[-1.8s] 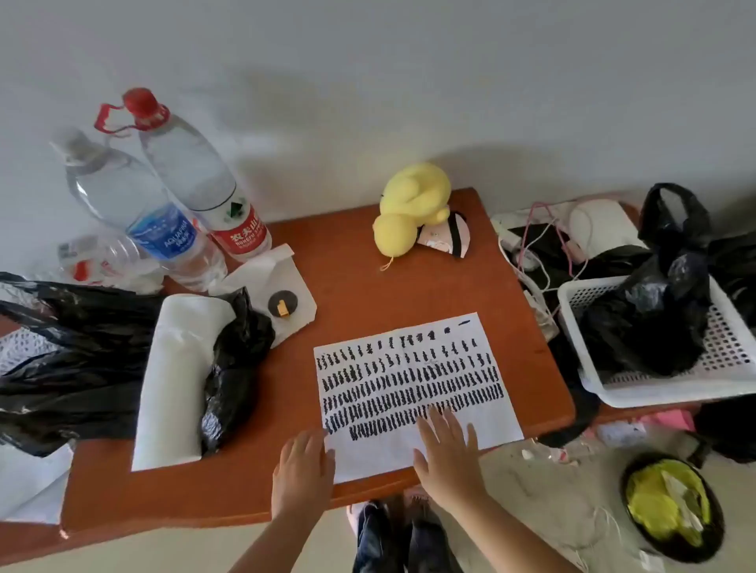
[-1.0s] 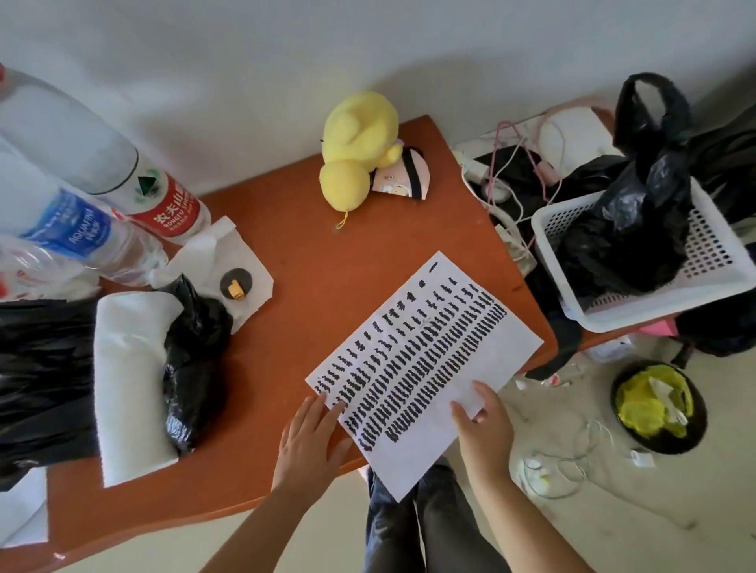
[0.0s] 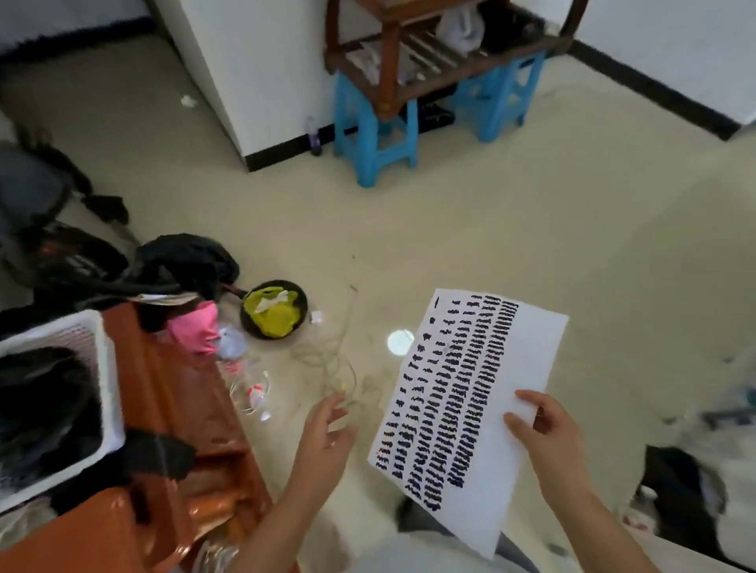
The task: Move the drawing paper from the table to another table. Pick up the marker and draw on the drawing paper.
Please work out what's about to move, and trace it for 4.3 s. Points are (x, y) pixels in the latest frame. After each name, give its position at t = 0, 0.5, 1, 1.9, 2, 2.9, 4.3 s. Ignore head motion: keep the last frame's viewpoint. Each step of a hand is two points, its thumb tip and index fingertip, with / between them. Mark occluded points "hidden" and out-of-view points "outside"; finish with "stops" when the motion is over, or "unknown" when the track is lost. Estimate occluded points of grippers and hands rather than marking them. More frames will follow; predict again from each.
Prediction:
white drawing paper with black scribbles: (463, 408) (557, 259) (568, 135) (589, 2) outside outside outside
left hand: (351, 425)/(349, 395) (467, 249)/(473, 228) (504, 124)/(511, 107) outside outside outside outside
right hand: (504, 417)/(508, 394) (574, 258)/(580, 241) (590, 137)/(597, 125) outside outside outside outside

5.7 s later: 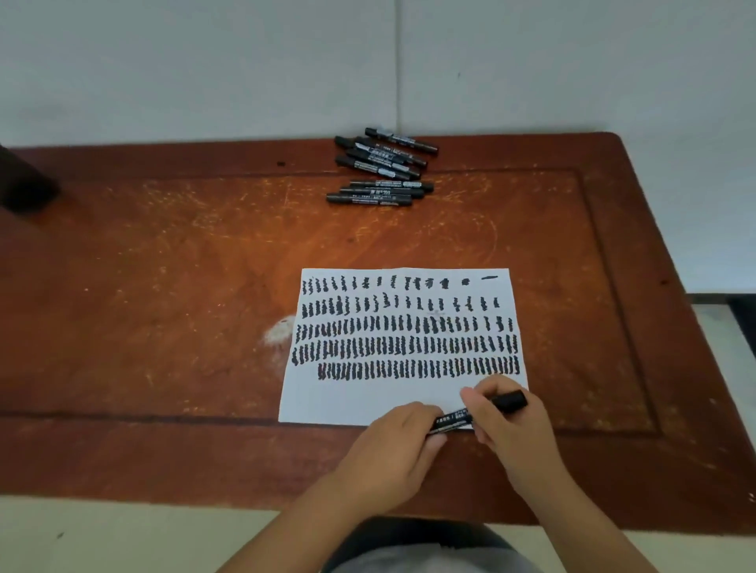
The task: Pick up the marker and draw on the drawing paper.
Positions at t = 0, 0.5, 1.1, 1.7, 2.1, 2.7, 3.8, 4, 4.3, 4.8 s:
black marker: (470, 413) (443, 394) (407, 380) (334, 405) (334, 407) (337, 406) (342, 413) (339, 412) (345, 402) (281, 362)
black marker cap: (430, 426) (415, 423) hidden hidden hidden hidden hidden hidden hidden (235, 339)
left hand: (451, 429)/(449, 402) (433, 420)/(421, 443) (285, 391)/(283, 374) (298, 394)/(298, 363) (300, 403)/(297, 361) (299, 399)/(295, 360) (300, 398)/(296, 360) (297, 392)/(296, 360) (280, 388)/(291, 356) (231, 346)/(205, 294)
right hand: (450, 386)/(473, 416) (425, 375)/(427, 369) (378, 361)/(380, 369) (307, 374)/(317, 367) (306, 375)/(316, 380) (308, 372)/(316, 379) (312, 377)/(322, 390) (311, 380)/(315, 395) (314, 373)/(319, 375) (234, 358)/(223, 340)

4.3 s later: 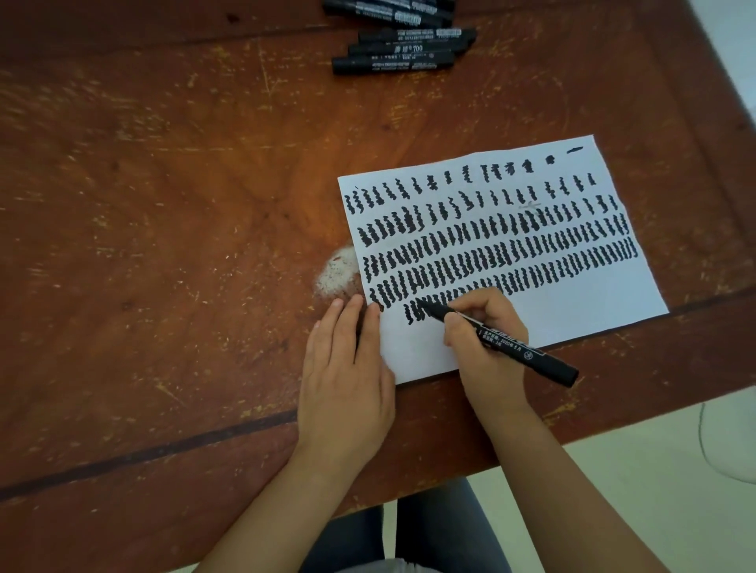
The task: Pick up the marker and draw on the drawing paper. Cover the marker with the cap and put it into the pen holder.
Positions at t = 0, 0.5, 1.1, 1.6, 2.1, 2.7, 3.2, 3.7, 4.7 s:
black marker: (499, 341) (581, 325) (519, 266) (290, 217) hidden (106, 335) outside outside hidden
black marker cap: hidden (325, 308) (225, 364) (81, 265) hidden outside outside hidden hidden
left hand: (377, 348)/(365, 304) (367, 306)/(306, 224) (347, 360)/(359, 229) (212, 239)/(228, 274) unknown
right hand: (441, 317)/(449, 317) (524, 319)/(510, 288) unknown

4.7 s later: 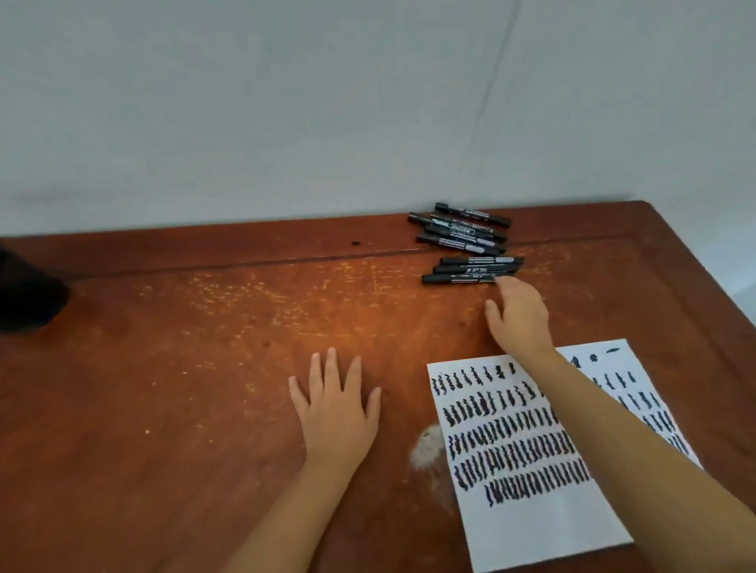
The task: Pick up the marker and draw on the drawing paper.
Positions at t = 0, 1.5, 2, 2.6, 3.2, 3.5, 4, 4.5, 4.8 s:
black marker: (465, 279) (492, 511) (516, 549) (596, 505) (537, 503) (545, 513) stops
black marker cap: (435, 279) (447, 540) outside hidden hidden hidden hidden hidden hidden
left hand: (374, 392)/(356, 373) (481, 564)/(471, 548) outside (480, 544)/(443, 466) (488, 542)/(448, 492) (483, 544)/(445, 490) stops
right hand: (490, 299)/(498, 278) (497, 532)/(505, 566) outside (639, 557)/(599, 513) (498, 504)/(511, 502) (507, 515)/(508, 517) (505, 515)/(501, 511) (511, 522)/(505, 518) (502, 513)/(508, 524)

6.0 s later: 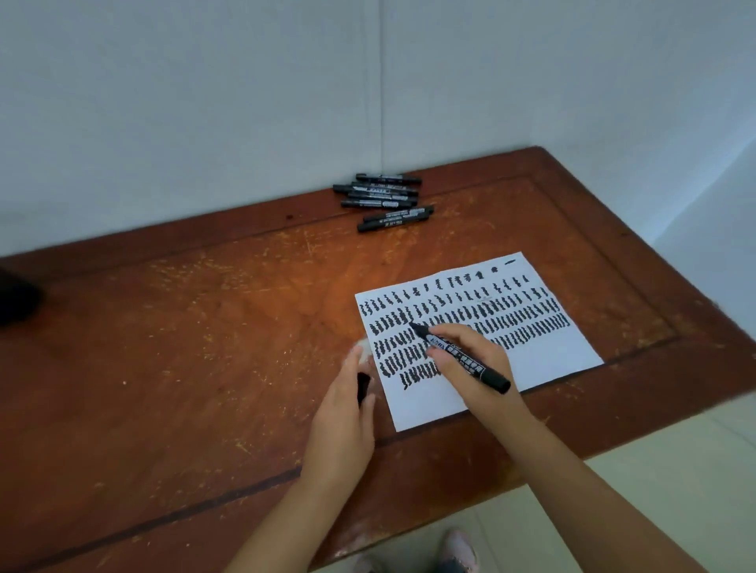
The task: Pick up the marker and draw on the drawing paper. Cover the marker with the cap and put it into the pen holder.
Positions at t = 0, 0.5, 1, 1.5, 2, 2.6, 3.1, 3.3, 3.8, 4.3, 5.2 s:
black marker: (461, 357) (554, 211) (496, 230) (425, 240) (382, 300) (345, 342) (106, 366) outside outside outside outside
black marker cap: (363, 386) (365, 262) (363, 278) (320, 282) (319, 326) (303, 365) (32, 417) outside hidden hidden hidden
left hand: (371, 388)/(357, 335) (382, 272)/(397, 250) (395, 281)/(416, 258) (374, 269)/(399, 275) (365, 312)/(353, 340) (327, 351)/(314, 344) (68, 403)/(73, 371) outside outside outside (327, 308)/(310, 292)
right hand: (422, 348)/(424, 335) (537, 192)/(503, 218) (470, 213)/(468, 253) (452, 268)/(437, 254) (394, 300)/(378, 275) (343, 365)/(329, 370) (131, 345)/(110, 338) (14, 288)/outside outside outside (412, 234)/(413, 216)

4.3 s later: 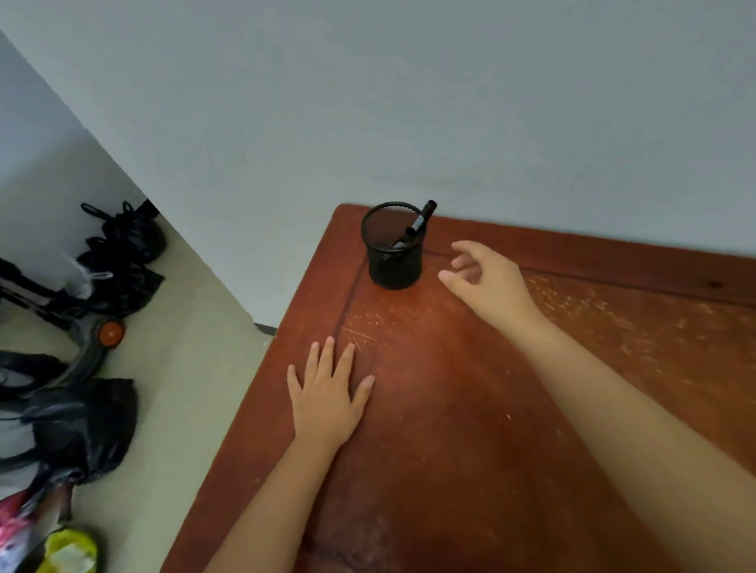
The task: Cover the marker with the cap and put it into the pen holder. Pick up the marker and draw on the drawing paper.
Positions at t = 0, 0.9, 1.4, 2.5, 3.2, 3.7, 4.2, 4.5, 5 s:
left hand: (375, 369)/(351, 338) outside outside outside outside outside outside stops
right hand: (439, 272)/(446, 244) outside outside outside outside outside outside outside outside

